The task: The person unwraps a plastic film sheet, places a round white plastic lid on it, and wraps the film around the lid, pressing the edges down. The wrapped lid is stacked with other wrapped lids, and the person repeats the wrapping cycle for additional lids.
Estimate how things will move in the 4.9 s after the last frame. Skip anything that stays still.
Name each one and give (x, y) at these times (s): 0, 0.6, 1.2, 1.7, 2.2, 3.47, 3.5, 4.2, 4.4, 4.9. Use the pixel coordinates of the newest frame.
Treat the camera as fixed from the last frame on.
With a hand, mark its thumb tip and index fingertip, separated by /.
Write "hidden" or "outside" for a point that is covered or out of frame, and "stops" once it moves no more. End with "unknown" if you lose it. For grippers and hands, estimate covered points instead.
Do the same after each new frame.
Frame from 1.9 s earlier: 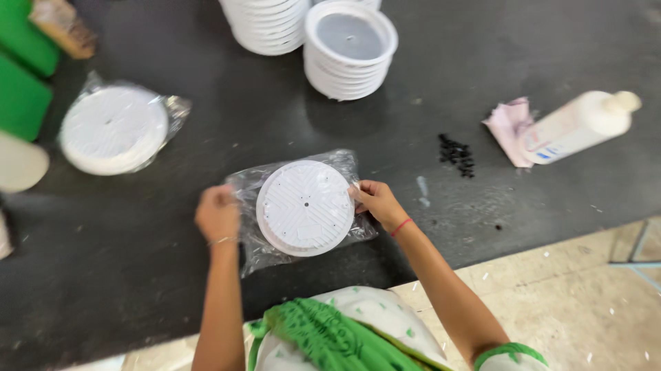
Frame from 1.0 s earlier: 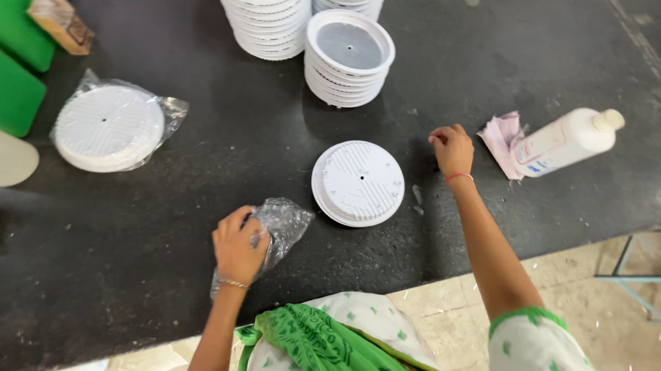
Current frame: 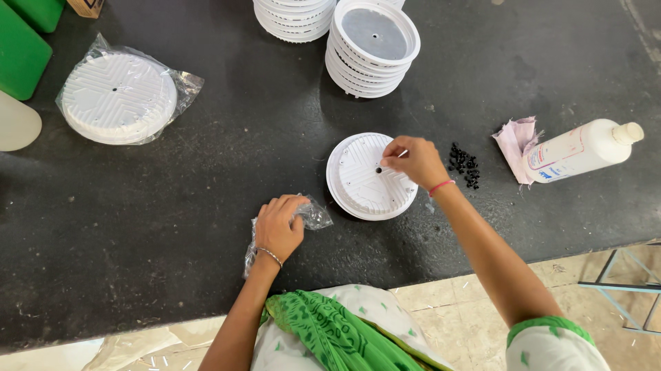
clear plastic bag: (292, 223) (290, 229) (304, 231) (286, 234) (286, 236) (276, 238) (276, 240) (282, 237) stops
round white ribbed lid: (374, 174) (374, 176) (397, 179) (452, 51) (381, 24) stops
round white ribbed lid: (371, 179) (371, 179) (371, 179) (371, 179) (371, 179) (322, 186) stops
small black grommet: (378, 170) (390, 173) (400, 175) hidden hidden hidden hidden hidden hidden hidden
small black grommet: hidden hidden hidden hidden hidden (412, 136) (393, 142) (327, 179) (328, 180) hidden
left hand: (295, 215)/(304, 201) (311, 207)/(305, 201) (330, 211)/(351, 185) (310, 206)/(319, 189) (312, 205)/(319, 191) (290, 192)/(282, 182) (291, 192)/(283, 181) (296, 190)/(287, 181) stops
right hand: (383, 164)/(386, 156) (381, 174)/(377, 134) (436, 167)/(423, 172) (460, 93)/(463, 78) (376, 57)/(374, 49) (413, 142)/(417, 138) (400, 146)/(403, 140) (333, 184)/(329, 178) (333, 184)/(328, 177) (332, 184)/(317, 128)

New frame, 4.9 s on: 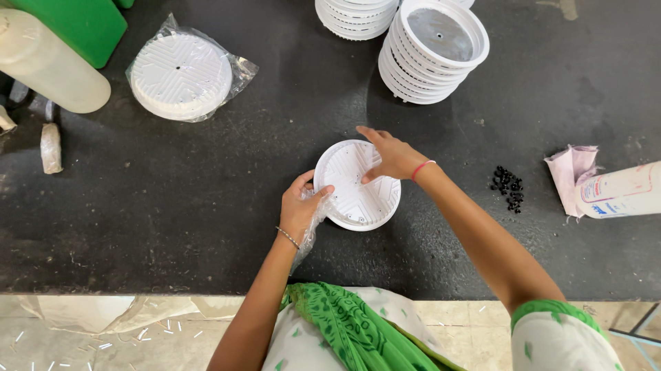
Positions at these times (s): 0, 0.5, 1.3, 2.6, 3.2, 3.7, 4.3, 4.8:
clear plastic bag: (311, 229) (312, 231) (262, 227) (238, 204) (213, 205) (200, 204) (183, 205) (203, 198)
round white ribbed lid: (357, 184) (362, 182) (464, 3) (451, 25) stops
clear plastic bag: (188, 73) (188, 73) (188, 73) (326, 147) (276, 136) (263, 142) (286, 144) (291, 144)
round white ribbed lid: (182, 74) (182, 74) (182, 74) (330, 146) (281, 136) (267, 143) (291, 138) (295, 139)
round white ribbed lid: hidden hidden hidden hidden (260, 141) (245, 150) (263, 154) (268, 153)
left hand: (333, 188)/(321, 173) (337, 189)/(327, 168) (258, 190)/(258, 172) (285, 162)/(284, 146) (271, 127)/(268, 104) (248, 129)/(245, 123) (277, 147)/(267, 126) (286, 140)/(278, 116)
right hand: (367, 185)/(360, 127) (371, 181)/(366, 120) (453, 37)/(456, 29) (383, 129)/(377, 131) (290, 133)/(283, 103) (265, 131)/(263, 118) (325, 116)/(322, 111) (310, 154)/(315, 131)

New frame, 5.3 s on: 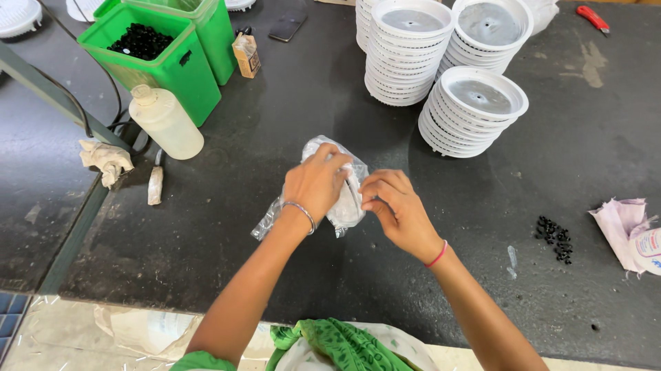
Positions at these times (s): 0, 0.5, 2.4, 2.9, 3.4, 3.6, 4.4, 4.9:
clear plastic bag: (268, 221) (299, 202) (329, 253) (279, 252) (336, 259) (345, 262) (348, 263) (352, 261)
clear plastic bag: (341, 185) (374, 195) (393, 221) (341, 239) (380, 253) (390, 258) (393, 257) (398, 254)
round white ribbed lid: (348, 180) (373, 200) (462, 234) stops
round white ribbed lid: (335, 193) (368, 217) (460, 238) stops
small black grommet: hidden hidden hidden hidden (487, 224) (467, 225) stops
left hand: (346, 171)/(348, 161) (392, 155)/(385, 156) (330, 194)/(340, 185) (346, 236)/(333, 205) (383, 245)/(386, 240) (395, 251)/(402, 242) (413, 250)/(408, 239) (412, 243)/(412, 222)
right hand: (369, 206)/(369, 202) (397, 220)/(403, 198) (487, 260)/(482, 260) (535, 241)/(535, 232) (492, 232)/(491, 222) (471, 230)/(466, 222) (470, 228)/(477, 186) (462, 235)/(465, 193)

